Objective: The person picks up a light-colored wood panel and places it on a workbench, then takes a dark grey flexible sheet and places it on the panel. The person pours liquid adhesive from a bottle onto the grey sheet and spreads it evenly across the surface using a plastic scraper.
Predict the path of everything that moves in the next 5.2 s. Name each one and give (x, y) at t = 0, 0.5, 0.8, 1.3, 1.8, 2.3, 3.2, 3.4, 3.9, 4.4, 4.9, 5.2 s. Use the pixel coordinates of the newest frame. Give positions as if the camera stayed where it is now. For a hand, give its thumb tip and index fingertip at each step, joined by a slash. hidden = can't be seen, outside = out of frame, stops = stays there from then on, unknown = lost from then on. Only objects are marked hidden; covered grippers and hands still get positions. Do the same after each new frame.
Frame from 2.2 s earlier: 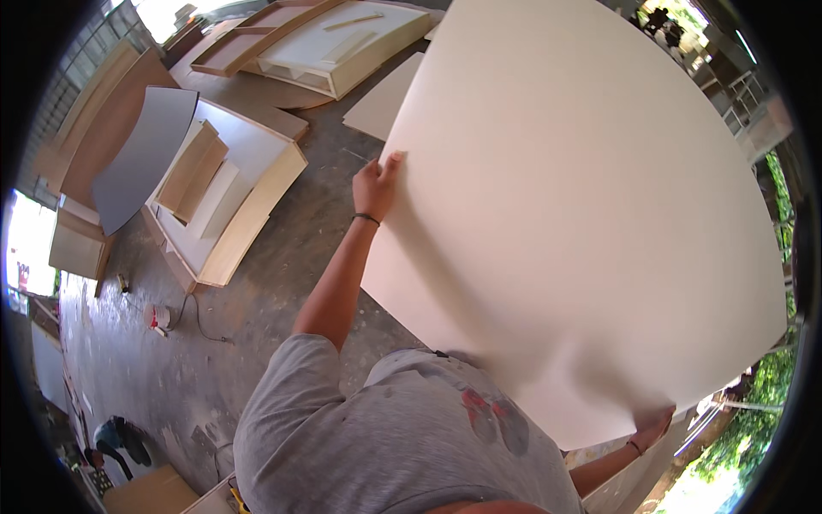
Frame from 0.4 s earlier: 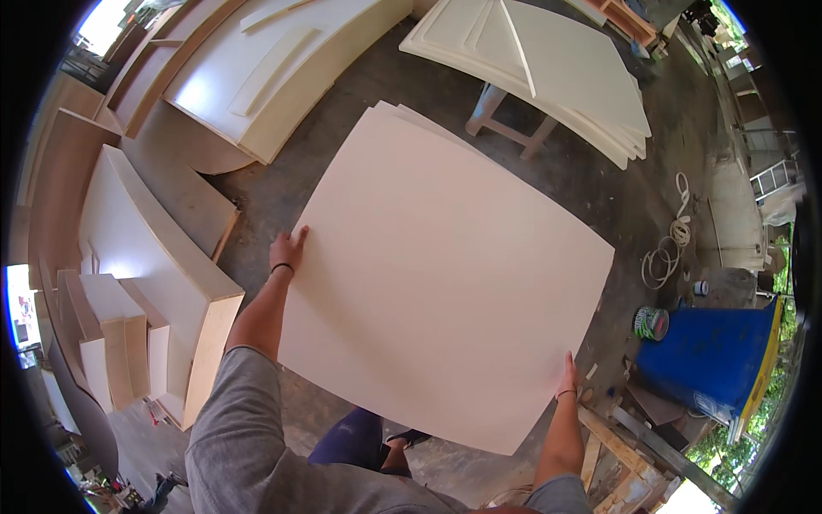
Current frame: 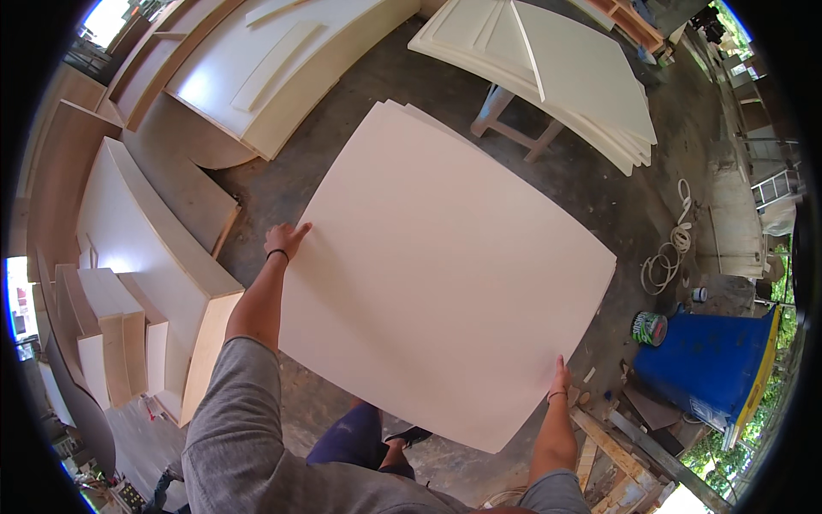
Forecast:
white laminated panel: (443, 272) (424, 288) (437, 308) (310, 291) stops
left hand: (310, 226)/(290, 235) (350, 315)/(335, 286) (371, 418)/(360, 391) (345, 479)/(348, 477) (354, 501)/(360, 496) outside outside/(332, 512) (312, 513)/(321, 509) (283, 510)/(291, 506) outside/(176, 507) (140, 472)/(144, 467) (245, 503)/(259, 500)
right hand: (560, 354)/(555, 360) (556, 357)/(560, 369) (521, 387)/(538, 382) (501, 459)/(508, 457) (479, 447)/(480, 442) (428, 444)/(428, 442) (230, 455)/(232, 451) (209, 463)/(210, 462) (143, 482)/(145, 481) (154, 503)/(154, 504) (109, 451)/(110, 451) (149, 493)/(150, 493)

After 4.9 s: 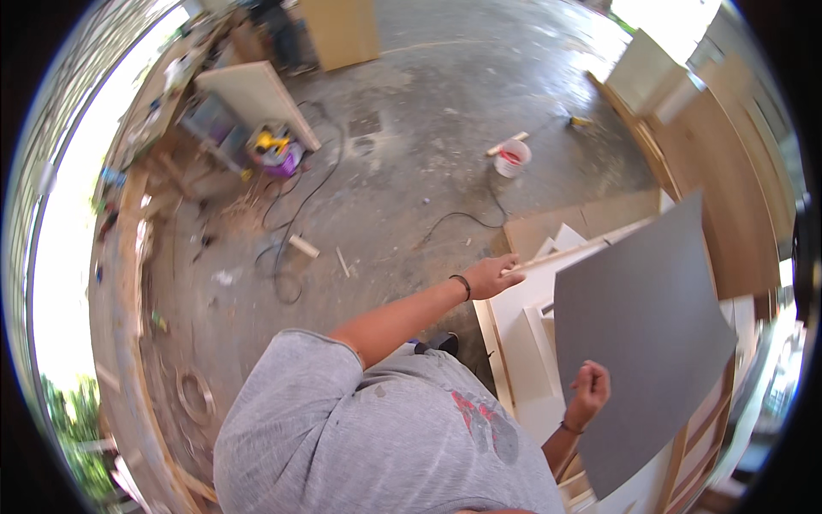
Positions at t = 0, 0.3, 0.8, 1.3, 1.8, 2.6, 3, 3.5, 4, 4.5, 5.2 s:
pair of light plywood panels: (259, 98) (259, 98) (259, 98) (259, 98) (259, 98) (249, 100) (256, 96) (283, 88) (297, 77) (302, 83) (304, 90)
left hand: (517, 278)/(511, 257) (358, 306)/(350, 312) (304, 286)/(304, 298) (275, 131)/(282, 146) (250, 89)/(246, 108) (241, 85)/(234, 93) (253, 83)/(242, 92) (295, 80)/(284, 85) (311, 67)/(290, 74) (295, 49)/(282, 54) (302, 64)/(298, 79)
right hand: (585, 366)/(583, 365) (490, 323)/(487, 314) (448, 248)/(451, 251) (441, 182)/(444, 187) (392, 79)/(392, 83) (383, 66)/(387, 69) (353, 57)/(356, 59) (291, 39)/(278, 36) (293, 44)/(281, 46) (303, 58)/(287, 67) (283, 57)/(276, 62)

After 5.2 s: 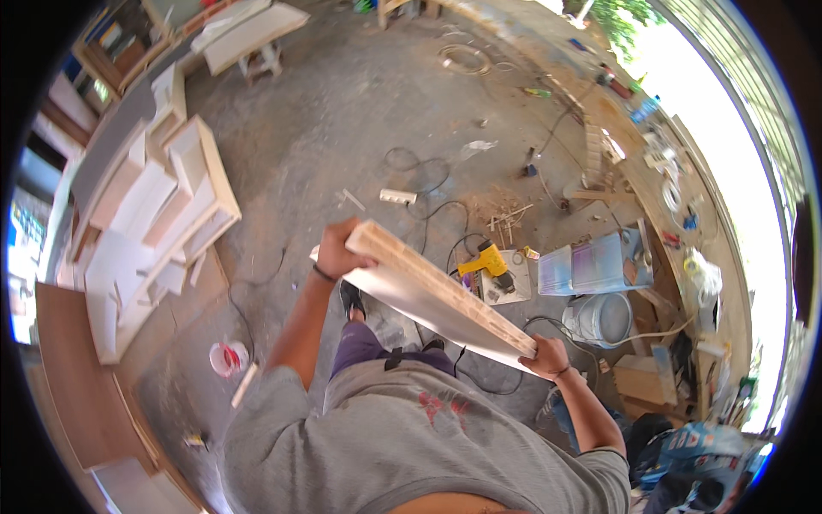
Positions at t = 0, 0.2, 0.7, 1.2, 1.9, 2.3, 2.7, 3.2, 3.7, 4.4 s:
pair of light plywood panels: (430, 302) (388, 276) (306, 164) (251, 38) outside outside outside outside outside hidden
left hand: (379, 267)/(368, 236) (325, 222)/(329, 203) (313, 259)/(331, 264) unknown
right hand: (522, 361)/(531, 347) (511, 357)/(523, 338) (412, 251)/(434, 215) (345, 71)/(374, 44) outside outside outside outside outside outside

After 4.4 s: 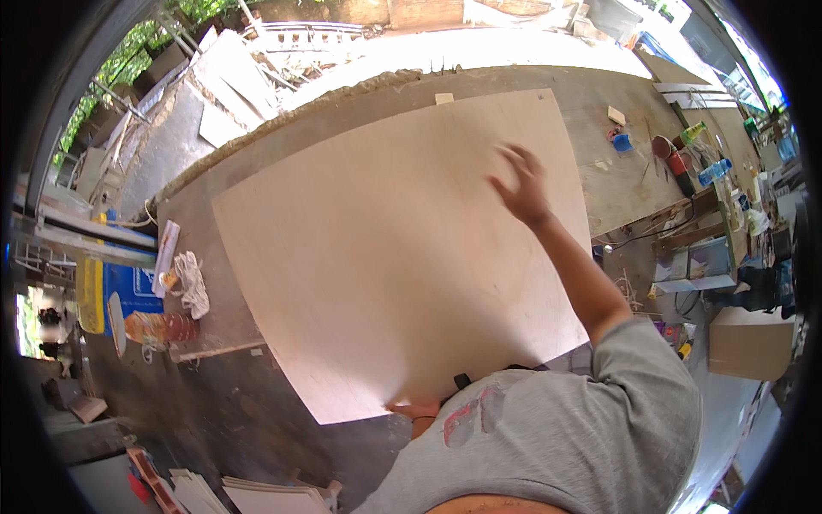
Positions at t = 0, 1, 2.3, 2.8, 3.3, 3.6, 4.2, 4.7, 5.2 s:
pair of light plywood panels: hidden (449, 286) (562, 318) stops
right hand: (493, 183)/(503, 153) (586, 311)/(596, 305) (432, 407)/(427, 402) (384, 502)/(381, 499) outside outside outside outside outside

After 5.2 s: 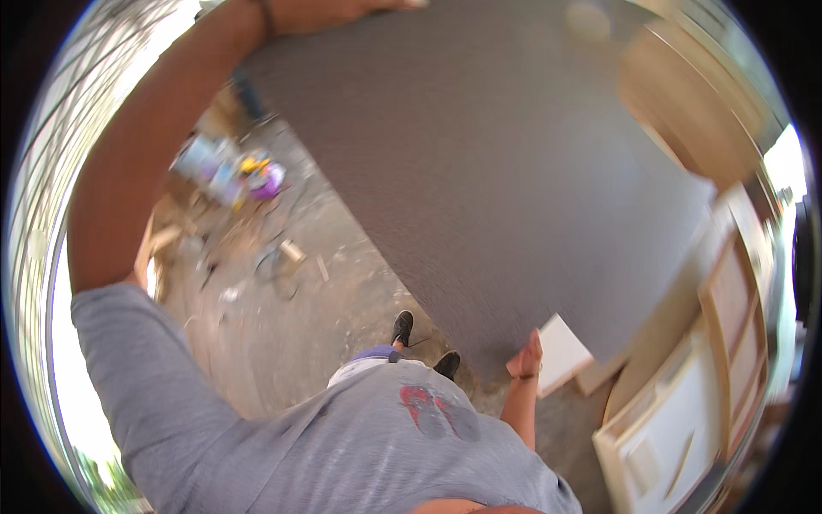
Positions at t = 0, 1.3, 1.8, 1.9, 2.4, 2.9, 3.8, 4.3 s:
dark grey flexible sheet: (495, 173) (101, 386) (108, 398) (111, 400) (129, 416) (144, 413) (153, 393) (162, 402)
left hand: (459, 5)/outside (67, 395)/(65, 392) (77, 435)/(74, 434) (81, 441)/(78, 441) (102, 462)/(97, 459) (171, 445)/(167, 442) (157, 405)/(158, 416) (160, 422)/(164, 435)
right hand: (536, 329)/(520, 320) (208, 327)/(211, 335) (165, 377)/(172, 384) (164, 386)/(173, 393) (163, 449)/(175, 454) (125, 407)/(124, 405) (112, 302)/(113, 301) (132, 295)/(131, 292)

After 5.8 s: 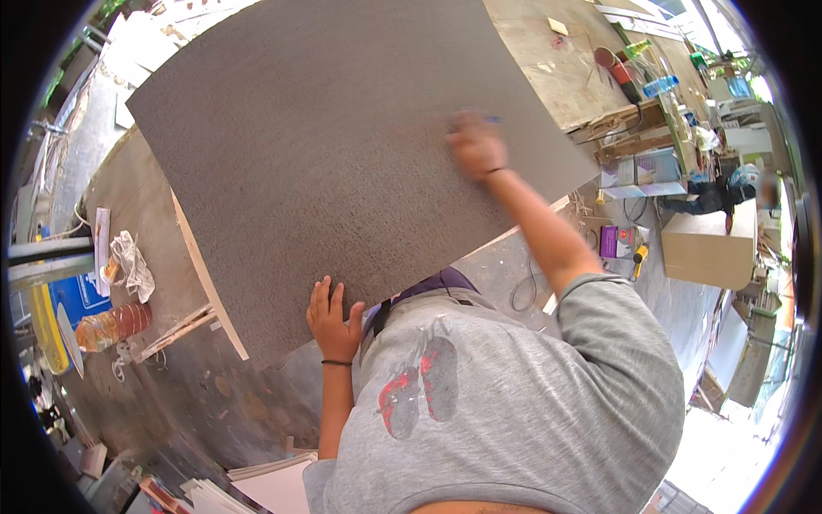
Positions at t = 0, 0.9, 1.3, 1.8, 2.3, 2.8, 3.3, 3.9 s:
dark grey flexible sheet: (353, 161) (377, 130) (353, 170) (342, 174) (320, 187) (339, 157) (327, 156) (328, 147)
blue plastic scraper: (478, 121) (650, 180) (522, 67) (377, 120) (278, 194) (378, 79) (438, 59) outside
left hand: (365, 304)/(340, 285) (320, 291)/(294, 279) (251, 324)/(238, 323) (256, 316)/(246, 308) (246, 319)/(245, 306) (244, 308)/(229, 297) (251, 299)/(229, 303) (250, 298)/(226, 302)
right hand: (456, 139)/(463, 118) (630, 167)/(637, 166) (529, 89)/(524, 69) (372, 157)/(379, 125) (288, 221)/(280, 201) (389, 103)/(370, 87) (406, 74)/(432, 61) (404, 24)/(400, 13)

